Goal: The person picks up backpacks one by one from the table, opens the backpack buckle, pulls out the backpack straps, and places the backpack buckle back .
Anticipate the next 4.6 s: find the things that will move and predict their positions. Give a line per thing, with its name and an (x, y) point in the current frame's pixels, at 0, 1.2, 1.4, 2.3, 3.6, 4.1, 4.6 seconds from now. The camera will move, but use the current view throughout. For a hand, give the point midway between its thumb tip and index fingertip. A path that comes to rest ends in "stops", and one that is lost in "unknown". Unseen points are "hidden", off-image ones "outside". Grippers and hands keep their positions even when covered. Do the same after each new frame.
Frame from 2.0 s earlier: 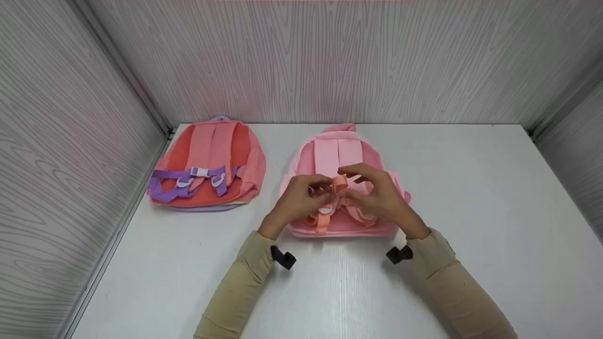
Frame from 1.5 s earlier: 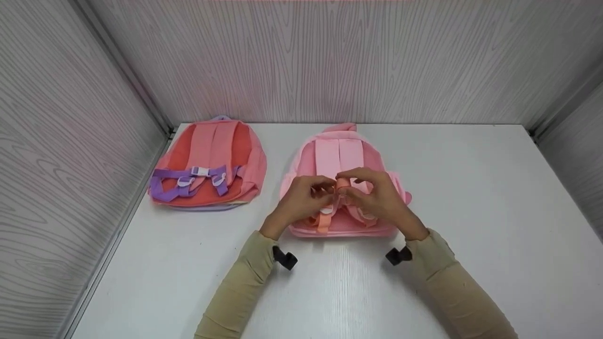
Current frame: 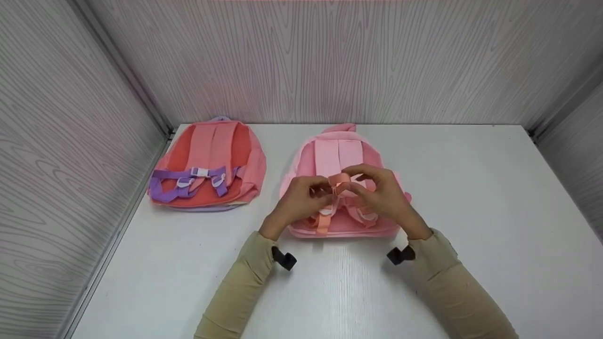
left hand: (332, 190) (332, 189) (332, 189) (333, 188) (348, 188) (354, 187) (360, 188)
right hand: (337, 177) (358, 166) (365, 165) (386, 174) (390, 183) stops

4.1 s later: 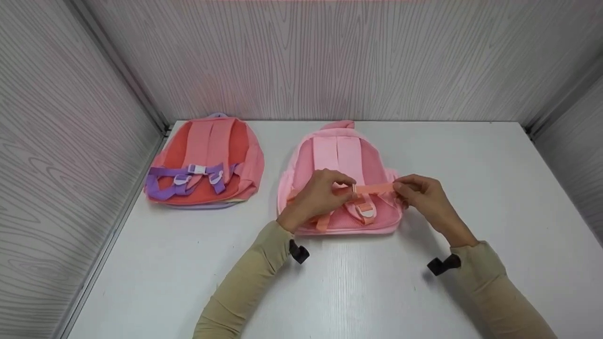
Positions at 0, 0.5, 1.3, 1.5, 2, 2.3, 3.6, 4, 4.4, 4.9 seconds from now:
left hand: (352, 185) (358, 185) (366, 187) (367, 186) (373, 185) (377, 185) (387, 186) (386, 185) (380, 189) (373, 185)

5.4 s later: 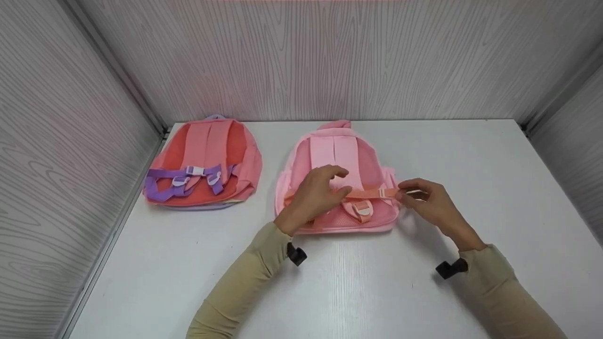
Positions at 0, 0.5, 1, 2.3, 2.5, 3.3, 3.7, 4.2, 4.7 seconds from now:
pink backpack with orange straps: (337, 177) (338, 178) (338, 178) (343, 177) (350, 176) (371, 174) (382, 171) (396, 169) (410, 165)
left hand: (345, 177) (306, 171) (280, 183) (288, 201) (295, 200) (317, 196) (329, 193) (345, 190) (363, 189)
right hand: (392, 187) (393, 188) (392, 192) (397, 197) (402, 197) (422, 194) (433, 192) (448, 190) (462, 189)

